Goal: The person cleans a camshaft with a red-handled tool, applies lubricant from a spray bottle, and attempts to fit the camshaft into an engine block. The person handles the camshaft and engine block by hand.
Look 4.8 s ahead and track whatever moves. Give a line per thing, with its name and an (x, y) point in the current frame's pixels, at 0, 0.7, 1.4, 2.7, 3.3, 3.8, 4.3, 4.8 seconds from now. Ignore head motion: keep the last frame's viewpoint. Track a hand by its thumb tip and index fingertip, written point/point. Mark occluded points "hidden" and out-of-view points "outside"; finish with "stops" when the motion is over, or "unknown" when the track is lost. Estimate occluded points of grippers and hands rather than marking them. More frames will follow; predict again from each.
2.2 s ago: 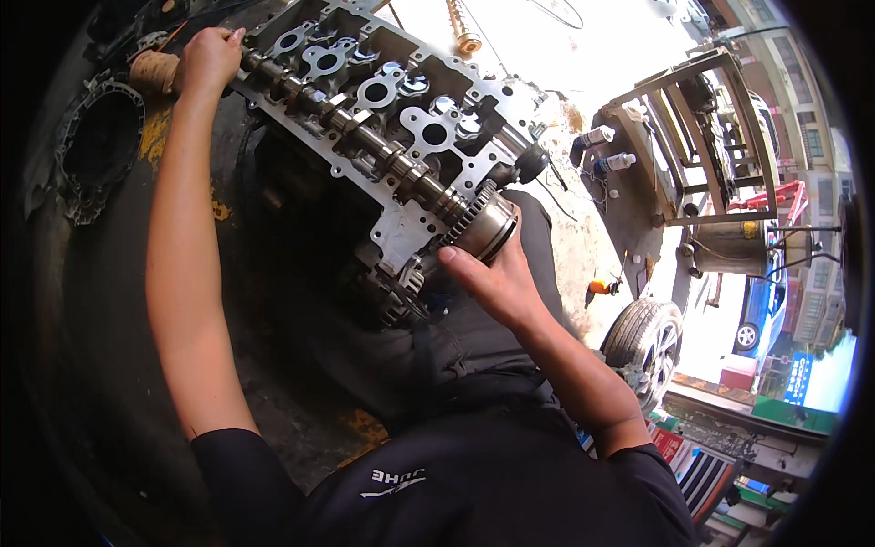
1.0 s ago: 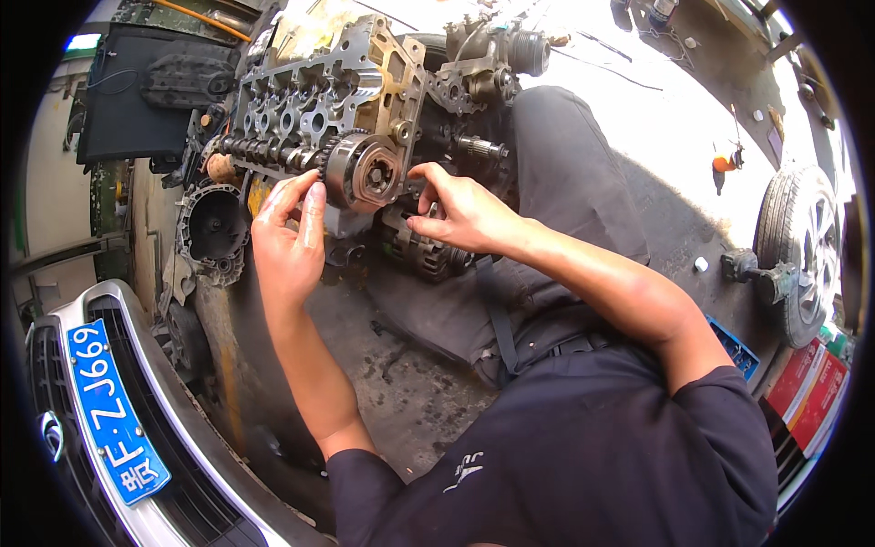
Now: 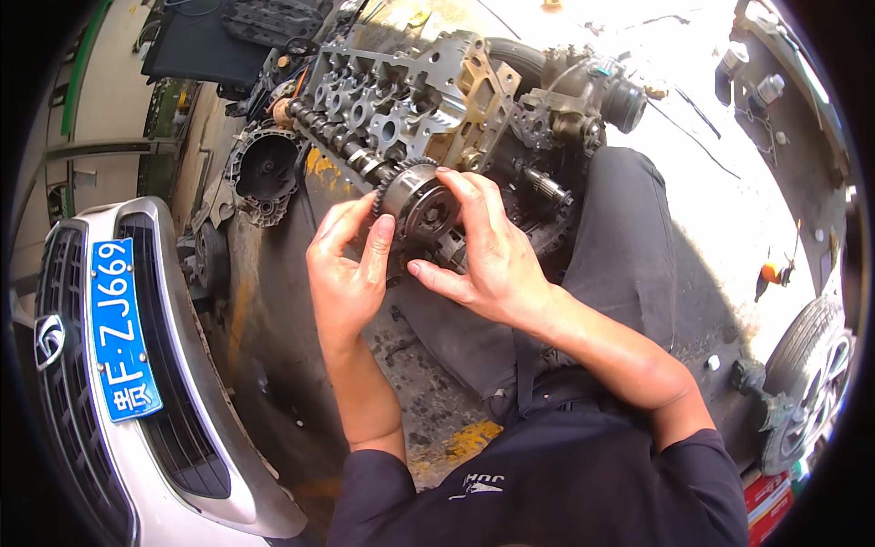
left hand: (381, 217)/(371, 195) (309, 99)/(299, 94) (313, 92)/(313, 84) (316, 88)/(317, 77) (310, 94)/(313, 81) (311, 123)/(311, 102) (311, 112)/(311, 88) (291, 130)/(292, 105)
right hand: (424, 266)/(451, 172) (426, 240)/(459, 154) (449, 217)/(490, 145) (462, 194)/(499, 176) (441, 206)/(497, 156) (435, 201)/(490, 160) (431, 204)/(494, 160) (600, 221)/(630, 159)

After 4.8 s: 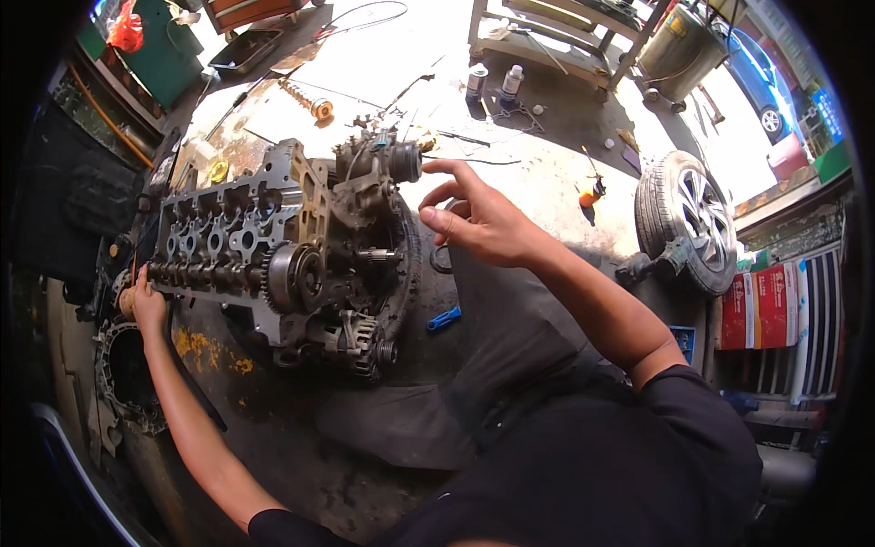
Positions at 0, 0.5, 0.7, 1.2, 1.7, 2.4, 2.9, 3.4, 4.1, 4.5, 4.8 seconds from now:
steel camshaft with bronze-tinted sprocket hub: (306, 100) (306, 100) (306, 100) (306, 100) (306, 100) (306, 100) (306, 100) (310, 99) (294, 108) (379, 59) (438, 60)
orange oil can with black pump and spout: (591, 197) (591, 197) (591, 196) (592, 186) (586, 175) (596, 187) (580, 134) (625, 69) (540, 26) (507, 63) (532, 80)
left hand: (143, 297)/(137, 271) (142, 329)/(136, 317) (132, 277)/(127, 262) (308, 117)/(309, 96) (472, 161)/(475, 146) (437, 53)/(442, 63) (339, 69)/(338, 76) (314, 103)/(315, 106) (306, 115)/(307, 117) (395, 61)/(396, 68) (460, 62)/(459, 68)
right hand: (427, 214)/(425, 172) (604, 198)/(618, 190) (597, 206)/(603, 192) (594, 212)/(592, 190) (579, 202)/(577, 182) (581, 206)/(587, 191) (575, 153)/(581, 142) (656, 105)/(659, 90) (567, 74)/(572, 59) (502, 75)/(498, 59) (525, 88)/(518, 77)

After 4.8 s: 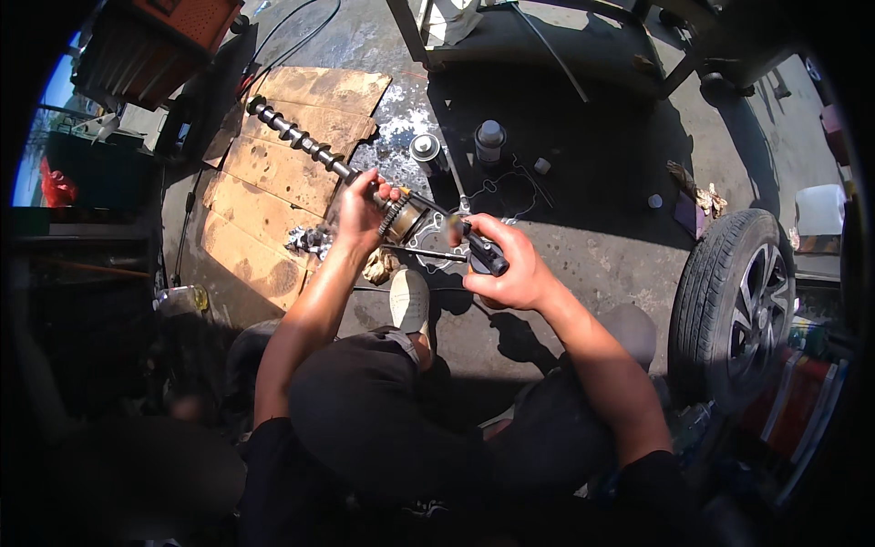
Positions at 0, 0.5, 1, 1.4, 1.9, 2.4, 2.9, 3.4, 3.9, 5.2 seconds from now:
steel camshaft with bronze-tinted sprocket hub: (342, 170) (394, 141) (453, 149) (477, 135) (490, 138) (483, 135) (463, 126) (450, 122) (481, 115) (479, 114)
orange oil can with black pump and spout: (481, 256) (532, 268) (551, 275) (576, 259) (576, 258) (578, 262) (577, 271) (577, 272) (585, 267) (570, 264)
left hand: (374, 166)/(376, 178) (443, 166)/(439, 170) (487, 165)/(483, 178) (509, 143)/(499, 161) (527, 161)/(512, 170) (516, 151)/(515, 154) (509, 134)/(504, 150) (507, 135)/(494, 148) (534, 147)/(505, 151) (518, 124)/(519, 135)
right hand: (470, 272)/(459, 233) (521, 286)/(516, 254) (549, 292)/(540, 261) (566, 272)/(562, 241) (567, 276)/(564, 244) (570, 274)/(574, 240) (572, 286)/(572, 250) (573, 288)/(573, 254) (578, 280)/(580, 250) (569, 277)/(571, 245)

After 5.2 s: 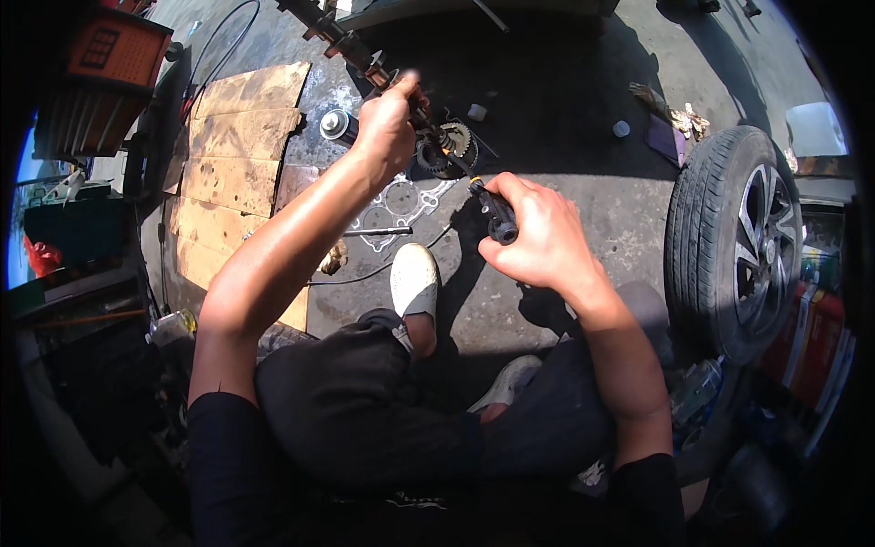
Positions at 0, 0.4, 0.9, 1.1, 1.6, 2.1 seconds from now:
steel camshaft with bronze-tinted sprocket hub: (377, 75) (387, 80) (417, 83) (420, 82) (407, 84) (400, 82)
orange oil can with black pump and spout: (498, 219) (506, 219) (516, 218) (526, 216) (526, 210) (541, 197)
left hand: (414, 73)/(419, 85) (420, 80)/(425, 90) (455, 84)/(451, 95) (461, 89)/(455, 101) (463, 100)/(445, 120) (454, 121)/(444, 127)
right hand: (497, 235)/(498, 195) (506, 237)/(508, 197) (511, 238)/(514, 197) (518, 237)/(518, 197) (518, 229)/(522, 193) (529, 217)/(529, 182)

